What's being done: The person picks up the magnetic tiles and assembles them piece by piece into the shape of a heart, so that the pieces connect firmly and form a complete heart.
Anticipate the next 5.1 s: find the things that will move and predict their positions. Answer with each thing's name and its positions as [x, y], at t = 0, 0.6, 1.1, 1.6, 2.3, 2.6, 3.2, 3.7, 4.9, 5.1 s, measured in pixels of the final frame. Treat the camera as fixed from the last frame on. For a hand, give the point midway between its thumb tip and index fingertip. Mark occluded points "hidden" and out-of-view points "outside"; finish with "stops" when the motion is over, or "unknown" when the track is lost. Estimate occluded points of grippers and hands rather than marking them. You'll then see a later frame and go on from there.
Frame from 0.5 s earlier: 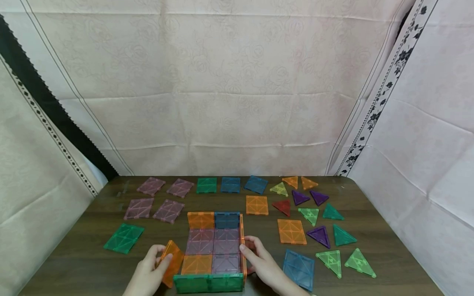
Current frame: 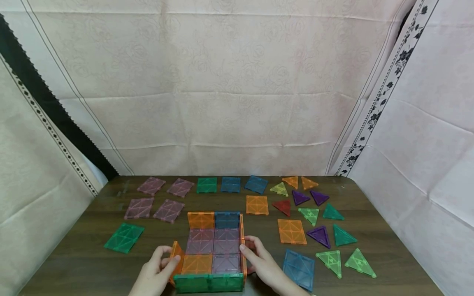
green square magnetic tile: [124, 238] [124, 238] [125, 237] [126, 237] [135, 242] [148, 241] [172, 233] [181, 232] [185, 234] [185, 234]
left hand: [176, 253] [163, 241] [121, 228] [123, 235] [134, 235] [148, 233] [170, 224] [179, 222] [172, 200] [172, 201]

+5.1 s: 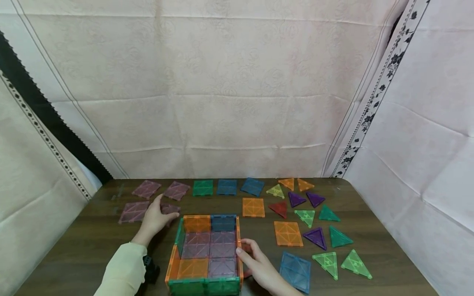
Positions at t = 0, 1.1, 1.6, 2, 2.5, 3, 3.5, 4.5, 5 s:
pink square magnetic tile: [167, 212] [181, 198] [218, 212] [225, 224] stops
pink square magnetic tile: [133, 212] [133, 212] [133, 212] [133, 212] [133, 212] [133, 212] [135, 211] [144, 211] [172, 213]
left hand: [168, 204] [184, 195] [222, 210] [230, 222] [230, 225] [189, 193] [135, 199] [139, 214] [167, 216]

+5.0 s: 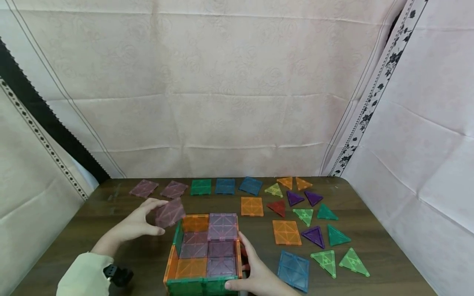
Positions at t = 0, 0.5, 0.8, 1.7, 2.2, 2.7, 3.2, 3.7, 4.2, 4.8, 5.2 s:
pink square magnetic tile: [170, 213] [193, 228] stops
pink square magnetic tile: [144, 188] [144, 188] [144, 188] [144, 188] [144, 188] [143, 202] [147, 218] [148, 218] [149, 221] [169, 220] [204, 242]
left hand: [165, 216] [187, 228] [188, 228] [169, 191] [153, 195] [146, 209] [144, 220] [146, 216] [148, 220] [170, 220] [205, 239]

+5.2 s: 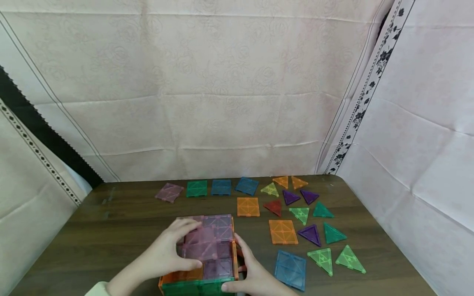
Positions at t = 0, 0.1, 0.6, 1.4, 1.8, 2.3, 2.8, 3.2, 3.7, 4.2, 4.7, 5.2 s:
pink square magnetic tile: [200, 244] [207, 247] [219, 259] stops
pink square magnetic tile: [169, 192] [169, 192] [169, 192] [169, 192] [169, 192] [171, 192] [168, 202] [168, 203] [167, 206] [162, 210] [178, 250] [183, 262]
left hand: [200, 241] [206, 245] [220, 257] [216, 249] [181, 199] [172, 195] [166, 204] [163, 200] [164, 206] [160, 212] [178, 248] [184, 260]

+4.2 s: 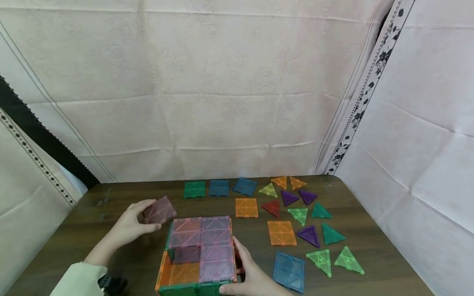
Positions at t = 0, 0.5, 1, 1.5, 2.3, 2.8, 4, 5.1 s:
green square magnetic tile: [170, 238] [170, 238] [170, 238] [170, 238] [150, 231] hidden hidden hidden
pink square magnetic tile: [216, 229] [216, 229] [216, 229] [216, 229] [197, 222] [169, 213] [155, 206] [155, 206]
pink square magnetic tile: [186, 232] [186, 232] [186, 232] [186, 232] [168, 223] [141, 215] [127, 208] [127, 208]
pink square magnetic tile: [217, 262] [217, 262] [217, 262] [217, 262] [193, 251] [163, 240] [146, 231] [146, 231]
pink square magnetic tile: [159, 211] [175, 252] [181, 264] [181, 265] [160, 252] [131, 241] [115, 232] [115, 232]
multicolored magnetic tile box: [199, 257] [199, 257] [199, 257] [199, 258] [180, 248] [151, 237] [136, 231] [136, 231]
left hand: [157, 213] [175, 251] [182, 263] [166, 245] [150, 234] [122, 224] [107, 218] unknown
right hand: [227, 255] [226, 255] [226, 255] [230, 245] [203, 233] [177, 224] [209, 227] [311, 260]

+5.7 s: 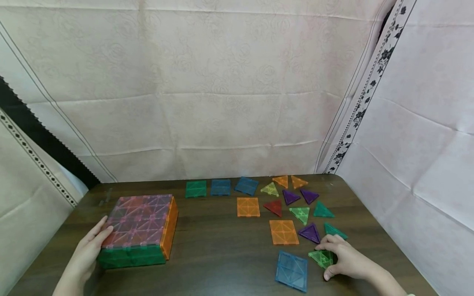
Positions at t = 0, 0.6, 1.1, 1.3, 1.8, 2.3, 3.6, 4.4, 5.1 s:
light green triangle magnetic tile: [323, 258] [323, 257] [325, 253] [316, 247] [268, 238] [231, 246] [205, 244] stops
left hand: [108, 218] [107, 218] [104, 213] [112, 208] [184, 213] [221, 238] [203, 240] stops
right hand: [317, 263] [317, 263] [315, 252] [305, 244] [263, 232] [229, 239] [309, 238] [345, 253] [341, 252]

